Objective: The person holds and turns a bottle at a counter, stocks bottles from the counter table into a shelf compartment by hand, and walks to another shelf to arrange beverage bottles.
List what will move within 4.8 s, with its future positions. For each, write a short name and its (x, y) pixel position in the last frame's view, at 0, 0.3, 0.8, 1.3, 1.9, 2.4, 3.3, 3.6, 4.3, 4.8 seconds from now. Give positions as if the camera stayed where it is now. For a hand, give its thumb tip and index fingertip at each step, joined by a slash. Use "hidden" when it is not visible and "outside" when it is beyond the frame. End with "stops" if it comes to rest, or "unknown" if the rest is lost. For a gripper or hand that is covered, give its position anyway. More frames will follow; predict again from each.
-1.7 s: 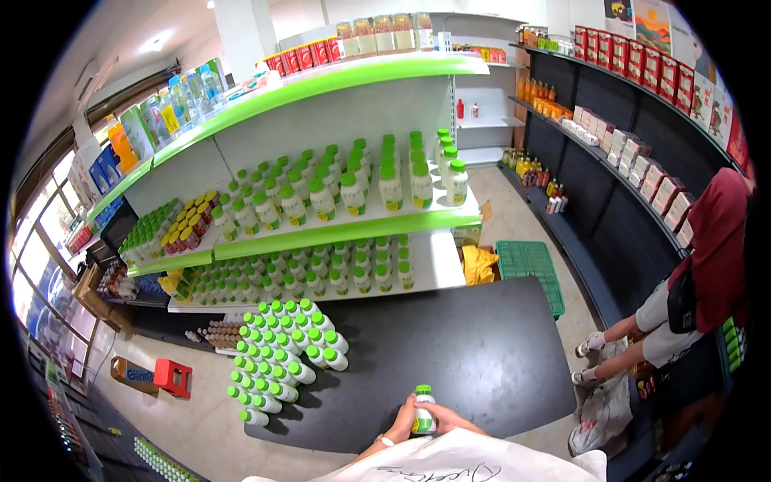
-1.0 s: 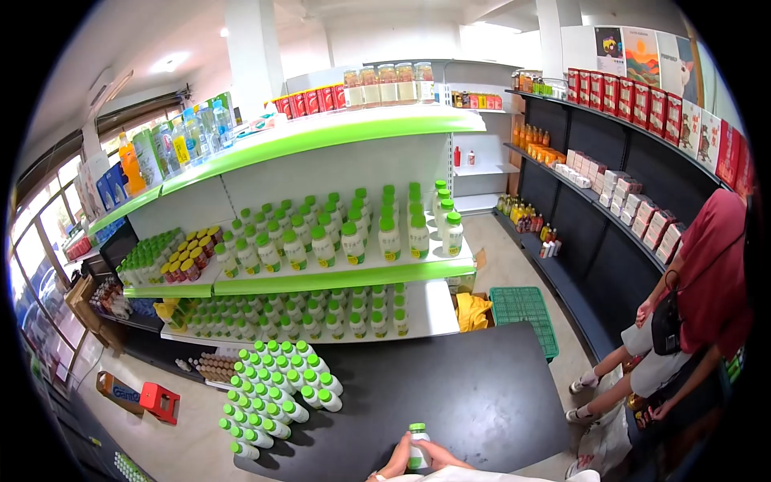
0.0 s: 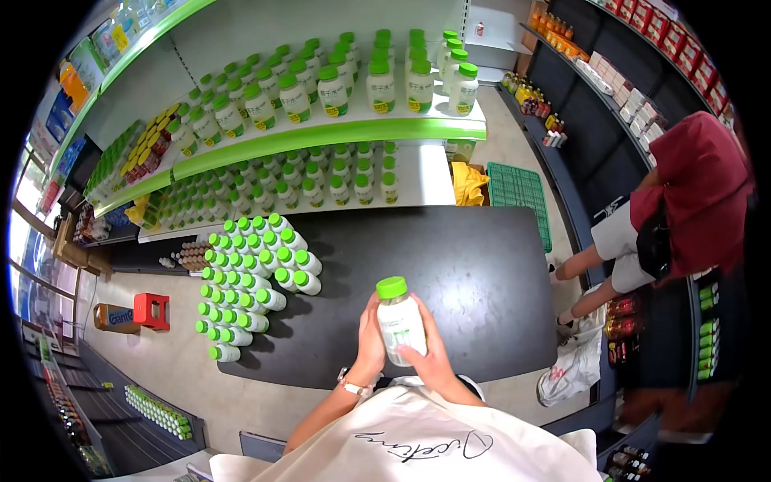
white bottle with green cap: (400, 322) (393, 314) (438, 323) (457, 350) (396, 348) (383, 340) stops
left hand: (374, 299)/(391, 282) (383, 302)/(397, 296) (348, 294)/(392, 275) (352, 328)/(357, 335) (313, 387)/(313, 381) (339, 381)/(342, 382) (421, 371)/(432, 379) (418, 372)/(428, 371) (434, 373)/(428, 377) (433, 367)/(428, 372)
right hand: (397, 346)/(412, 297) (410, 354)/(409, 308) (435, 332)/(435, 311) (455, 356)/(455, 343) (385, 357)/(397, 337) (422, 385)/(437, 367) (545, 363)/(535, 371) (556, 347)/(540, 352) (554, 347)/(537, 353) (553, 342)/(541, 347)

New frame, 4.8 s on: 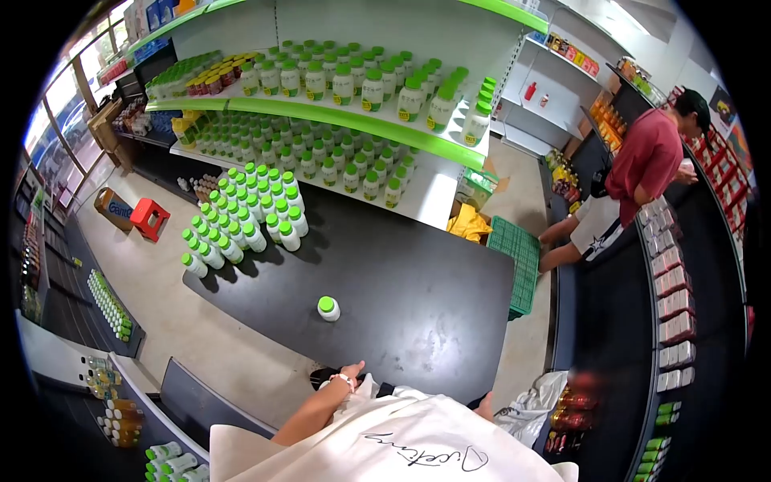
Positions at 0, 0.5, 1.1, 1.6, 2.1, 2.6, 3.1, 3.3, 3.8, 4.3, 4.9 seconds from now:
white bottle with green cap: (328, 308) (328, 308) (324, 308) (358, 277) (393, 240) (430, 198) (435, 170) stops
left hand: (363, 361)/(357, 367) (348, 368)/(349, 374) (304, 311)/(300, 301) (349, 274)/(353, 270) (395, 231)/(395, 224) (430, 196)/(429, 185) (436, 167)/(435, 157) (437, 164)/(435, 155) (445, 195)/(445, 182) (344, 243)/(349, 228) (279, 231)/(286, 215)
right hand: (487, 392)/(474, 393) (498, 365)/(509, 366) (319, 316)/(328, 299) (348, 278)/(359, 276) (382, 248)/(396, 240) (420, 214)/(439, 213) (418, 219)/(429, 217) (418, 219)/(429, 216) (419, 219)/(429, 216) (416, 232)/(415, 230) (283, 243)/(298, 231)

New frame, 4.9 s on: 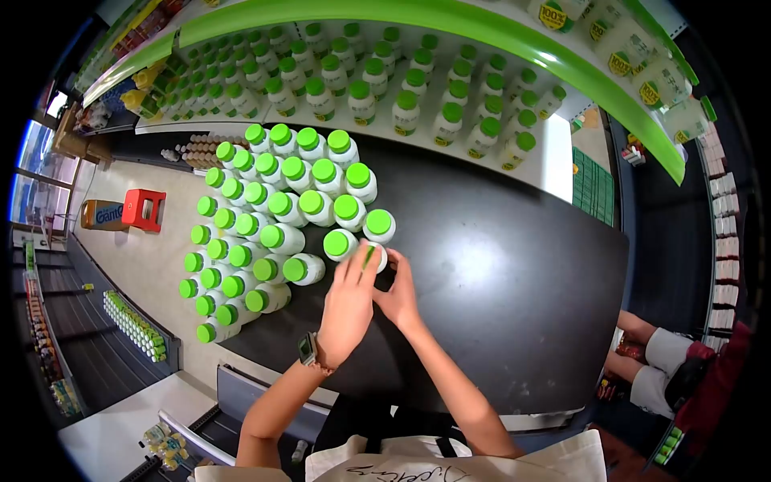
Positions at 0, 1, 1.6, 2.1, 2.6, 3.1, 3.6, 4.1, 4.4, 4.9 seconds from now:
white bottle with green cap: (372, 257) (510, 261) (543, 138) (549, 122) stops
white bottle with green cap: (379, 227) (379, 227) (379, 227) (379, 227) (379, 227) (379, 227) (401, 255) (493, 259) (530, 264) (556, 159)
left hand: (367, 287)/(376, 253) (545, 246)/(550, 226) (555, 128)/(562, 115) (564, 124)/(568, 110) (557, 170)/(557, 142) (434, 250)/(439, 221) (424, 256)/(416, 232) (520, 245)/(526, 220) (565, 243)/(570, 221) (577, 163)/(574, 145)
right hand: (366, 282)/(387, 251) (524, 269)/(516, 243) (570, 161)/(562, 156) (566, 145)/(552, 140) (567, 197)/(550, 185) (544, 272)/(534, 266) (401, 277)/(420, 236) (505, 278)/(502, 251) (557, 269)/(530, 254) (576, 199)/(564, 187)

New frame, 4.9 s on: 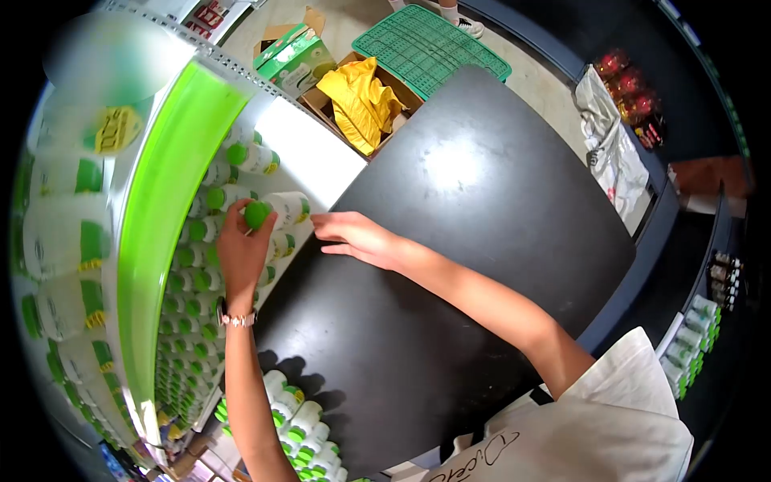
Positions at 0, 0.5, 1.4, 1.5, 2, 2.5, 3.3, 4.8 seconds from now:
white bottle with green cap: (277, 211) (274, 183) stops
white bottle with green cap: (305, 412) (305, 412) (305, 412) (305, 412) (309, 416) (322, 410) (290, 216) (273, 297)
left hand: (271, 216)/(251, 204) (270, 179)/(252, 175) (284, 405)/(258, 396) (298, 418)/(276, 409) (304, 441)/(290, 435) (301, 437)/(288, 433) (286, 225)/(264, 214) (429, 458)/(427, 452)
right hand: (321, 232)/(312, 220) (300, 197)/(296, 190) (319, 240)/(304, 232) (333, 292)/(322, 279) (342, 423)/(332, 417) (328, 432)/(305, 411) (308, 231)/(305, 197) (425, 410)/(420, 396)

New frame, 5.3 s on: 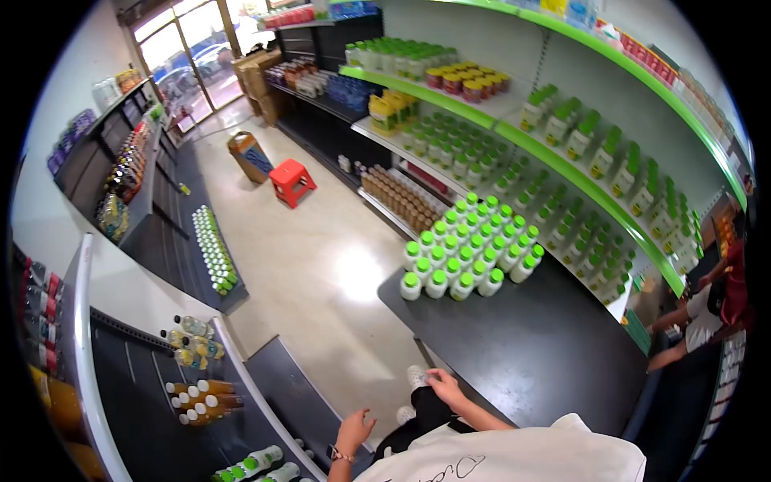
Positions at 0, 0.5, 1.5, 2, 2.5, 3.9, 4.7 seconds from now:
left hand: (376, 418)/(369, 410) (330, 407)/(323, 400) (282, 292)/(280, 292) (239, 258)/(238, 263) (258, 244)/(261, 257) (312, 287)/(322, 296) (394, 402)/(404, 407)
right hand: (427, 381)/(428, 372) (349, 343)/(346, 344) (298, 240)/(297, 244) (253, 203)/(253, 206) (215, 223)/(215, 225) (275, 303)/(280, 306) (359, 472)/(365, 471)

